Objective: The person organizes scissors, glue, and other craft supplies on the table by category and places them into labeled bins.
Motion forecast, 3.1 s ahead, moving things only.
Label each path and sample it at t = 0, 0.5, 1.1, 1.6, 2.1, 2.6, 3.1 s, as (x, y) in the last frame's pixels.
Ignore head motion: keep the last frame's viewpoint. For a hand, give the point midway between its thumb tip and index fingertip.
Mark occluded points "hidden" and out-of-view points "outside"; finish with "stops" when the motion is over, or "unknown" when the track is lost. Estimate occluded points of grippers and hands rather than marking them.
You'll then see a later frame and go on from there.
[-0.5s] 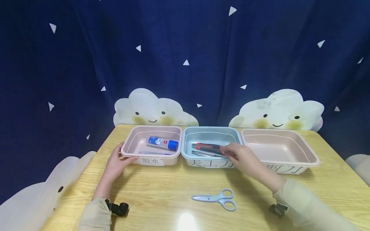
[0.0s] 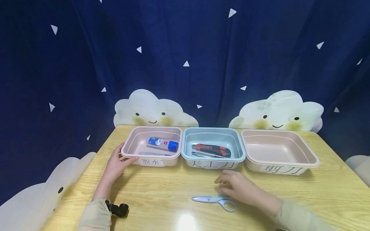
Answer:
light blue scissors: (217, 200) (217, 199) (221, 197) (232, 185) (248, 165) (261, 153) (267, 148)
right hand: (218, 185) (217, 200) (223, 197) (234, 185) (248, 166) (261, 154) (269, 149)

